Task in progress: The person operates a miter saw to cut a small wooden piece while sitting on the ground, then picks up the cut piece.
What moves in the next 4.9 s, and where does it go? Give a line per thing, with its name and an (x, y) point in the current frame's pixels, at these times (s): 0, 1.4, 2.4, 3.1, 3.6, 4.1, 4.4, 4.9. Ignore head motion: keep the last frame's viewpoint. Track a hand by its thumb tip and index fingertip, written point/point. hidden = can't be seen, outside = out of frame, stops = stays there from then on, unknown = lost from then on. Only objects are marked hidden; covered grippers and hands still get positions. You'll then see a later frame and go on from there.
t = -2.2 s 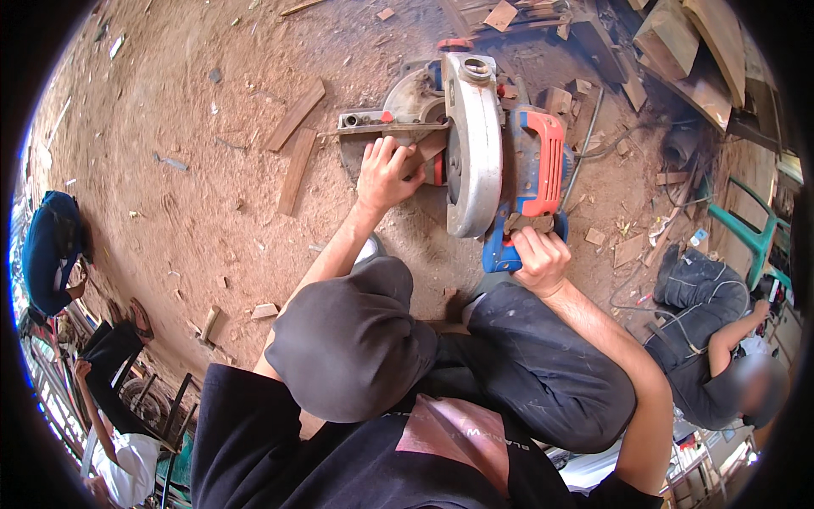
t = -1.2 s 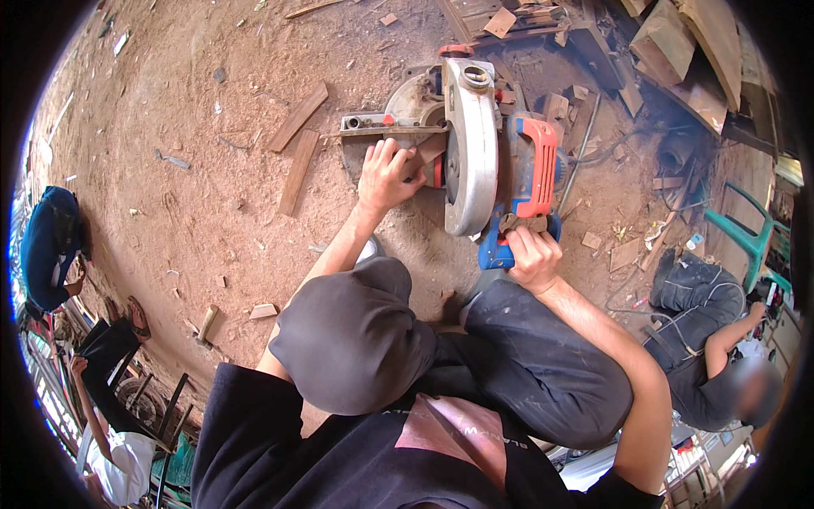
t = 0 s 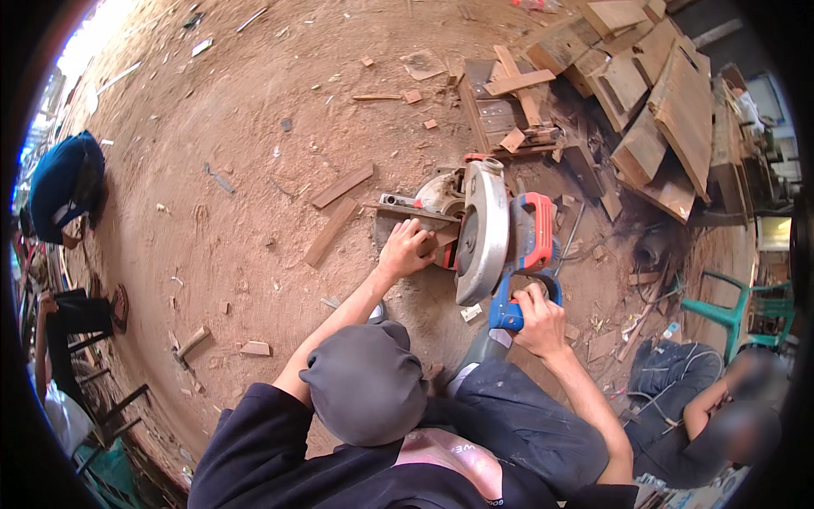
miter saw head with silver guard and blue handle: (501, 238) (515, 226) stops
short brown wooden slat: (432, 241) (402, 240) (329, 217) (345, 181) (343, 181) stops
left hand: (432, 252)/(428, 237) (400, 251)/(400, 232) (332, 226)/(324, 210) (349, 189)/(345, 172) (347, 189)/(342, 172) (342, 197)/(325, 170) (323, 211)/(309, 192) (321, 223)/(307, 205)
right hand: (506, 321)/(515, 296) (527, 310)/(558, 259) (526, 306)/(559, 258) stops

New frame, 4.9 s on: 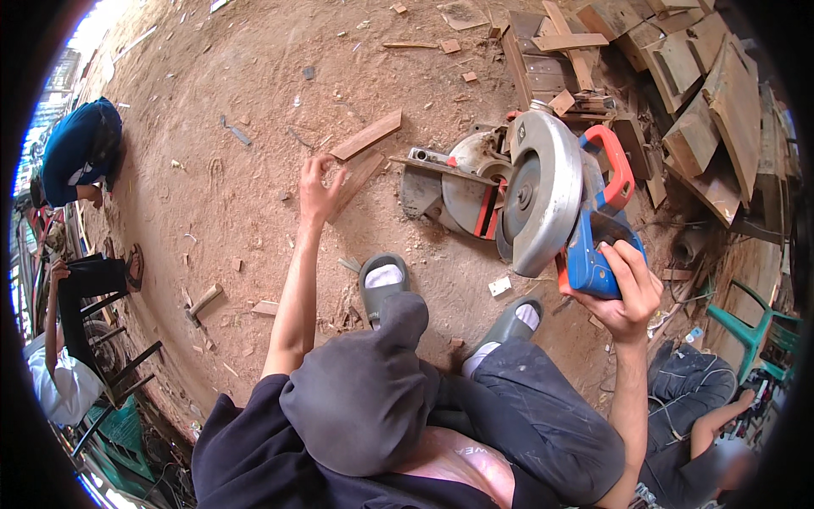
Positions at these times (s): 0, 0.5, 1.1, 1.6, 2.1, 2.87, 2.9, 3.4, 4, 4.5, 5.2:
miter saw head with silver guard and blue handle: (562, 200) (564, 201) (562, 204) (565, 204) (565, 204) (549, 214) (549, 214) (548, 214) stops
short brown wooden slat: (352, 186) (358, 184) (408, 206) (436, 225) (462, 203) stops
left hand: (347, 176)/(333, 156) (347, 200)/(343, 186) (402, 222)/(401, 208) (428, 235)/(435, 206) (454, 216)/(462, 195) stops
right hand: (563, 290)/(607, 246) (563, 291)/(607, 248) (562, 290)/(605, 249) (564, 290)/(606, 249) (557, 304)/(599, 250) (524, 304)/(558, 288) (526, 305)/(558, 289) (538, 310)/(551, 291) stops

